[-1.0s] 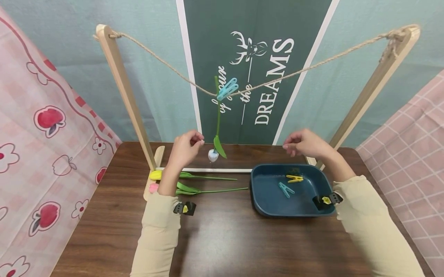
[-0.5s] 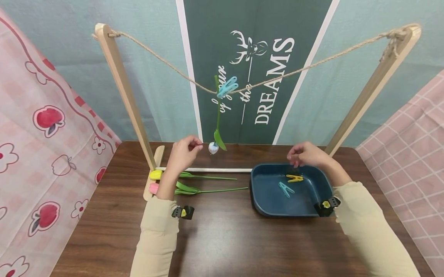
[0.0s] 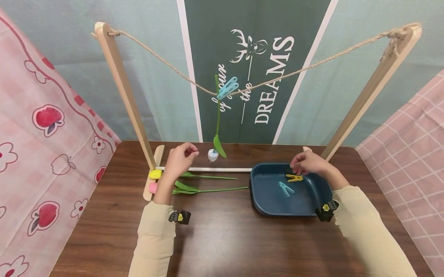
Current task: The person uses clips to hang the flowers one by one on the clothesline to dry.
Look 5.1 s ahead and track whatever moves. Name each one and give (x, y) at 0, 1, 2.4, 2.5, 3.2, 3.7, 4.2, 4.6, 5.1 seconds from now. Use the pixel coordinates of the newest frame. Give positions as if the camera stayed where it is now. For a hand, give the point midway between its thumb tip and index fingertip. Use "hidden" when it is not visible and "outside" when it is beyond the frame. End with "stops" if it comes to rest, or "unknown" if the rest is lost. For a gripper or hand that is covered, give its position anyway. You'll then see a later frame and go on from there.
light blue clothespin: (285, 189) (285, 189) (285, 189) (284, 189) (285, 188) (286, 186) (283, 182) (280, 179) (277, 175)
left hand: (200, 153) (196, 161) (195, 166) (195, 166) (195, 167) (196, 167) (198, 168) (201, 169) (207, 171)
right hand: (299, 168) (299, 185) (299, 194) (299, 194) (299, 194) (300, 192) (298, 187) (296, 182) (295, 180)

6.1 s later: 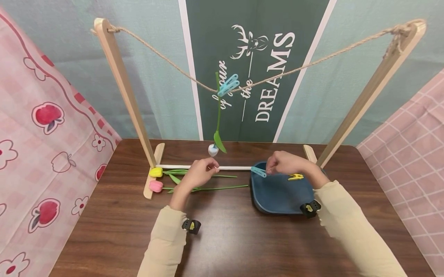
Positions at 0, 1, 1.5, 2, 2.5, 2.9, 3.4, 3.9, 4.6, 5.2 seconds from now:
light blue clothespin: (259, 172) (244, 177) (241, 178) (241, 178) (240, 178) (238, 176) (239, 174) stops
left hand: (223, 170) (235, 173) (238, 175) (238, 176) (236, 176) stops
right hand: (278, 176) (262, 180) (258, 181) (258, 181) (256, 179) (256, 177) (255, 176) (252, 176) stops

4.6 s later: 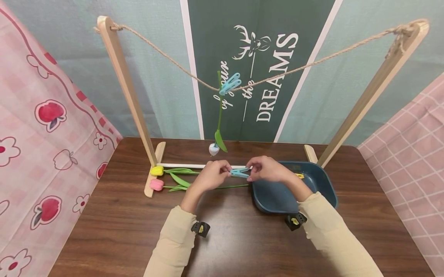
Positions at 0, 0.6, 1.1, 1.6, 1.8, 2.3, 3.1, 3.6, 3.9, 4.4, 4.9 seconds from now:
light blue clothespin: (239, 172) (239, 171) (239, 170) (241, 169) (241, 170) (242, 169) (244, 168) (247, 168) (248, 168) stops
left hand: (235, 174) (235, 174) (235, 175) (236, 175) (235, 173) (230, 173) (221, 178) (219, 182) (216, 184) (216, 186) (214, 189)
right hand: (252, 176) (252, 173) (252, 171) (254, 170) (255, 170) (256, 170) (259, 167) (261, 168) (263, 168) stops

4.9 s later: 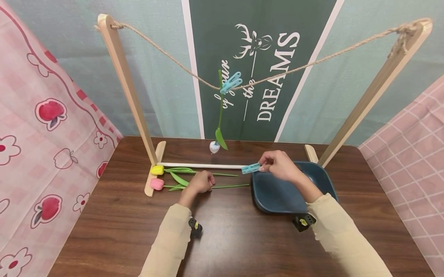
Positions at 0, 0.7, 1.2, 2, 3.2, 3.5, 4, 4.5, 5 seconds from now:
pink artificial tulip: (205, 188) (206, 188) (206, 188) (204, 180) (205, 168) (208, 165) (214, 160) (222, 153) (228, 145)
left hand: (215, 189) (213, 188) (213, 188) (213, 181) (212, 167) (216, 163) (222, 156) (230, 148) (236, 139)

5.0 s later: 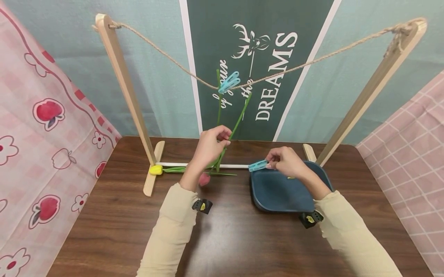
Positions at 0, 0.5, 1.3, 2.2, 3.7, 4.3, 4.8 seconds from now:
light blue clothespin: (258, 165) (259, 165) (260, 165) (261, 153) (268, 116) (263, 101) (259, 93)
pink artificial tulip: (226, 145) (229, 137) (232, 131) (233, 129) (234, 129) (233, 129) hidden
left hand: (234, 139) (236, 131) (238, 124) stops
right hand: (273, 165) (274, 166) (275, 164) (276, 152) (286, 111) (280, 96) (277, 87)

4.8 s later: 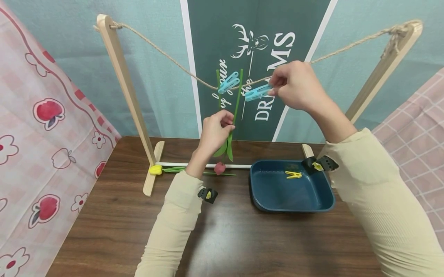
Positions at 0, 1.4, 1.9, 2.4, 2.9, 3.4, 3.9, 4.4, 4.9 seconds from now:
light blue clothespin: (258, 93) (254, 81) (252, 85) (251, 87) (251, 87) (251, 87) (252, 87) (251, 83) (251, 83)
right hand: (276, 87) (274, 73) (271, 77) (270, 79) (269, 80) (268, 78) (267, 78) (270, 81) (275, 89)

